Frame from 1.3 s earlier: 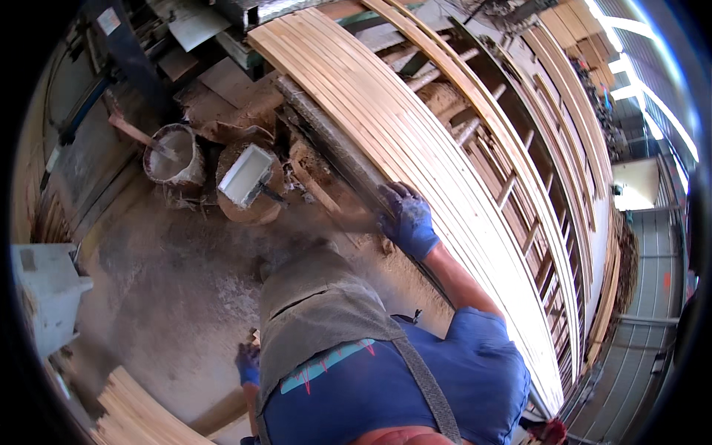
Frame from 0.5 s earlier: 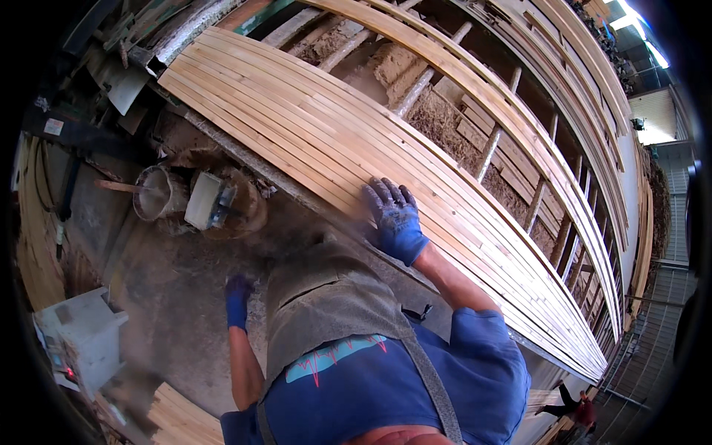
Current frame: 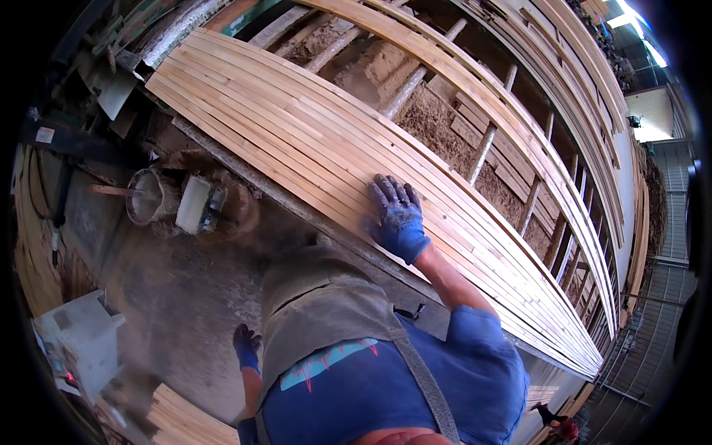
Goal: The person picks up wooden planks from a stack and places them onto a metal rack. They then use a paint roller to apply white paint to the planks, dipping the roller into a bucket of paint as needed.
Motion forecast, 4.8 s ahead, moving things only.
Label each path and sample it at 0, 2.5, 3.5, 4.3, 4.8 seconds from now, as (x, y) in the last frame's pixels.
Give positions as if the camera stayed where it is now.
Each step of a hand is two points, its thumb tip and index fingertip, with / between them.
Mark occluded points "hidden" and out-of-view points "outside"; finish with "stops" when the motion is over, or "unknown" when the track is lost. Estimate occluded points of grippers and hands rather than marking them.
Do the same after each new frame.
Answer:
left hand: (242, 325)/(245, 324) (168, 405)/(171, 402) (195, 435)/(194, 430) (177, 413)/(176, 411) (167, 417)/(165, 413)
right hand: (368, 218)/(374, 185) (135, 339)/(137, 339) (139, 385)/(140, 383) (145, 415)/(145, 412) (142, 400)/(143, 398)

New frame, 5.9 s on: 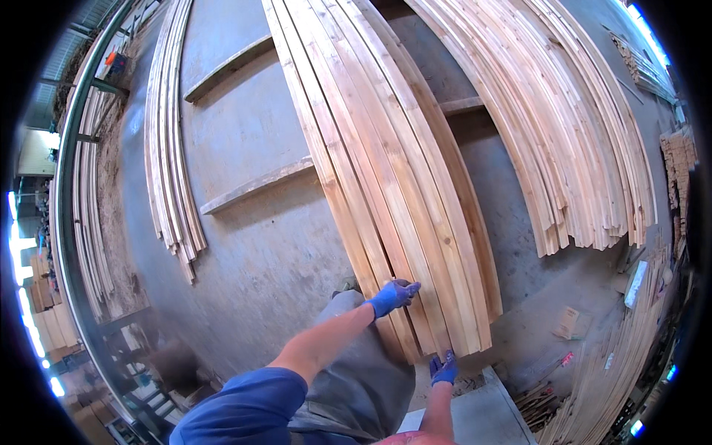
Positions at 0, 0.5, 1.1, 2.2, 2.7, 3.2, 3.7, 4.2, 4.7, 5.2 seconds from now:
long wooden plank: (382, 172) (377, 167) (368, 150) (352, 168) (366, 157) (374, 154) (364, 152) (350, 137) (267, 149) (147, 185)
left hand: (421, 283)/(416, 293) (435, 288)/(422, 300) (423, 262)/(415, 264) (406, 289)/(399, 296) (416, 286)/(409, 292) (416, 285)/(409, 291) (417, 255)/(417, 261) (392, 228)/(393, 243) (263, 280)/(288, 289) (178, 345)/(176, 336)
right hand: (450, 352)/(450, 351) (452, 359)/(451, 358) (450, 344)/(449, 347) (470, 326)/(474, 326) (471, 321)/(478, 321) (473, 318)/(473, 317) (477, 320)/(483, 326) (487, 349)/(478, 342) (325, 381)/(332, 364) (207, 394)/(214, 385)

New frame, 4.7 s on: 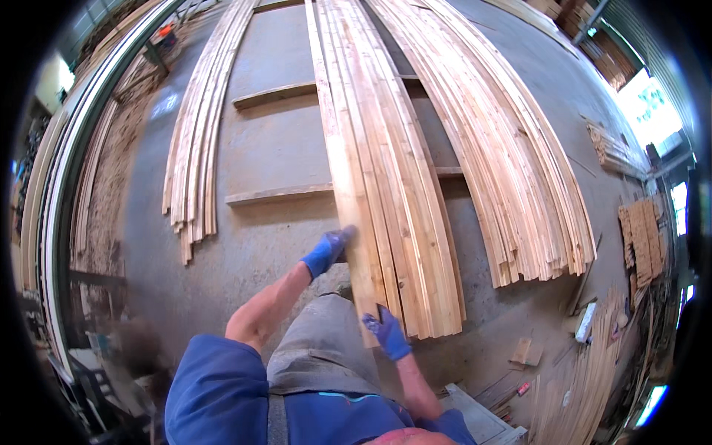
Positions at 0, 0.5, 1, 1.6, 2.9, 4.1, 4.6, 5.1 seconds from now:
long wooden plank: (339, 161) (154, 184) (102, 218) (62, 244) (33, 278) (43, 217) (44, 227) (43, 329)
left hand: (351, 225)/(356, 241) (216, 285)/(206, 282) (130, 344)/(136, 343) (90, 351)/(91, 347) (45, 300)/(43, 301) (51, 298)/(51, 299) (49, 278)/(45, 282) (56, 278)/(56, 283)
right hand: (365, 318)/(370, 308) (225, 344)/(229, 340) (163, 222)/(168, 234) (85, 211)/(84, 219) (39, 249)/(41, 254) (48, 263)/(53, 258) (47, 259)/(48, 256) (48, 281)/(48, 285)

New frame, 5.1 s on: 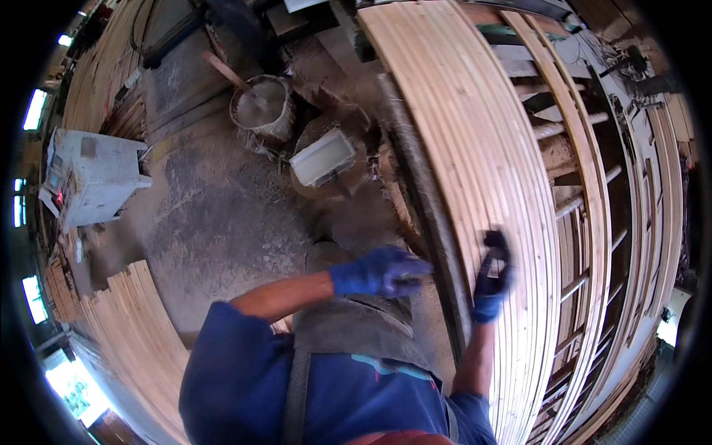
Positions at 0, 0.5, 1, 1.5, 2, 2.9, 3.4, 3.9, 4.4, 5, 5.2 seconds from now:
paint roller with white and teal reservoir box: (323, 158) (323, 158) (323, 158) (323, 156) (349, 127) outside (521, 113) outside (469, 73) (415, 31) (397, 4)
left hand: (416, 287)/(425, 268) (250, 317)/(257, 323) (221, 196)/(226, 194) (217, 182)/(218, 185) (246, 223)/(245, 218) (325, 125)/(333, 129) (392, 85)/(395, 76) (404, 68)/(416, 66) (396, 64)/(398, 57) (362, 54)/(404, 50) (382, 55)/(406, 56)
right hand: (485, 255)/(494, 238) (334, 181)/(343, 178) (374, 223)/(374, 214) (330, 186)/(338, 184) (361, 171)/(371, 161) (468, 24)/(471, 32) (532, 175)/(525, 169) (442, 22)/(443, 28) (498, 142)/(491, 136) (449, 83)/(438, 72) (419, 45)/(422, 51)

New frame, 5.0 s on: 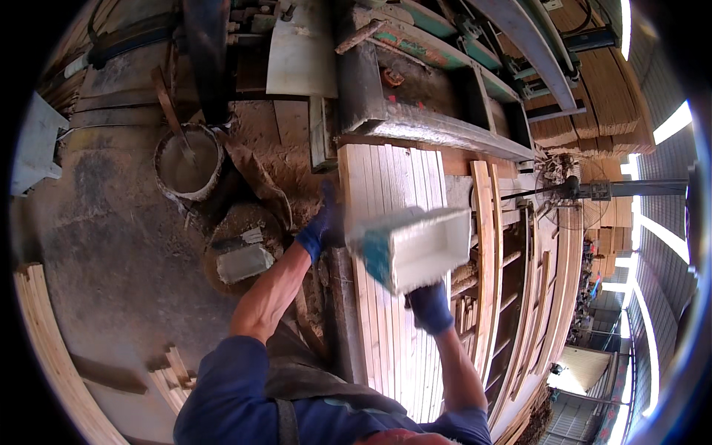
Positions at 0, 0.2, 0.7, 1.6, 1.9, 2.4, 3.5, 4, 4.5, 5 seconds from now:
paint roller with white and teal reservoir box: (412, 249) (405, 184) (419, 319) (468, 177) (464, 263) (429, 443) outside (411, 334) (385, 178) (267, 282)
left hand: (326, 185)/(370, 195) (348, 202)/(366, 194) (325, 181)/(361, 196) (325, 179)/(353, 189) (317, 183)/(341, 193) (321, 201)/(327, 195) (214, 324)/(217, 330) (172, 308)/(180, 313) (127, 291)/(137, 297) (138, 328)/(146, 334)
right hand: (408, 282)/(402, 267) (395, 223)/(395, 229) (417, 347)/(413, 340) (460, 201)/(454, 206) (453, 284)/(455, 274) outside/(422, 441) outside (402, 350)/(406, 346) (373, 212)/(366, 216) (267, 302)/(273, 298)

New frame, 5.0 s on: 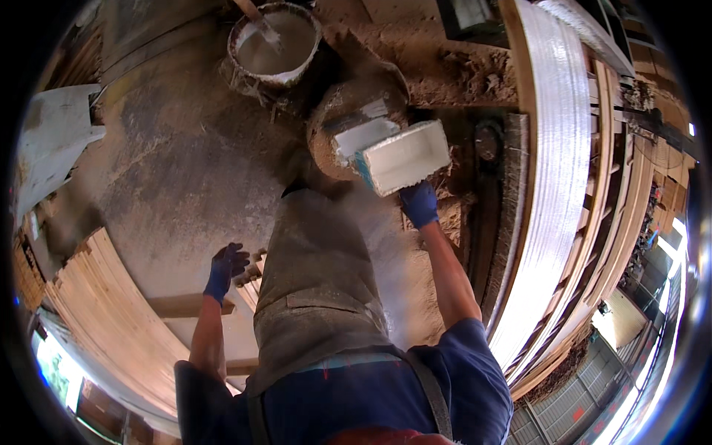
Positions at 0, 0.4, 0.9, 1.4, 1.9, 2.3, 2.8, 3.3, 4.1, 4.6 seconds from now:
paint roller with white and teal reservoir box: (404, 158) (376, 148) stops
crusted bucket of white paint: (275, 47) (275, 47) (275, 47) (275, 47) (275, 47) (275, 47) (274, 62) (266, 61) (348, 129) (462, 232)
wooden stirring stick: (256, 19) (256, 19) (256, 19) (256, 19) (217, 55) (231, 113) (262, 108) (232, 126) (271, 171) (319, 205)
left hand: (231, 245)/(241, 248) (240, 264)/(245, 267) (414, 360)/(479, 332) outside (188, 55)/(205, 39) (236, 21)/(240, 14) (250, 40)/(248, 34) (240, 53)/(240, 32) (300, 169)/(285, 90) (388, 233)/(397, 170)
right hand: (398, 183)/(404, 178) (374, 166)/(379, 166) (378, 242)/(377, 242) (290, 230)/(288, 225) (255, 51)/(236, 47) (237, 87)/(228, 93) (256, 161)/(267, 158) (230, 155)/(236, 145) (272, 218)/(284, 208) (323, 251)/(328, 238)

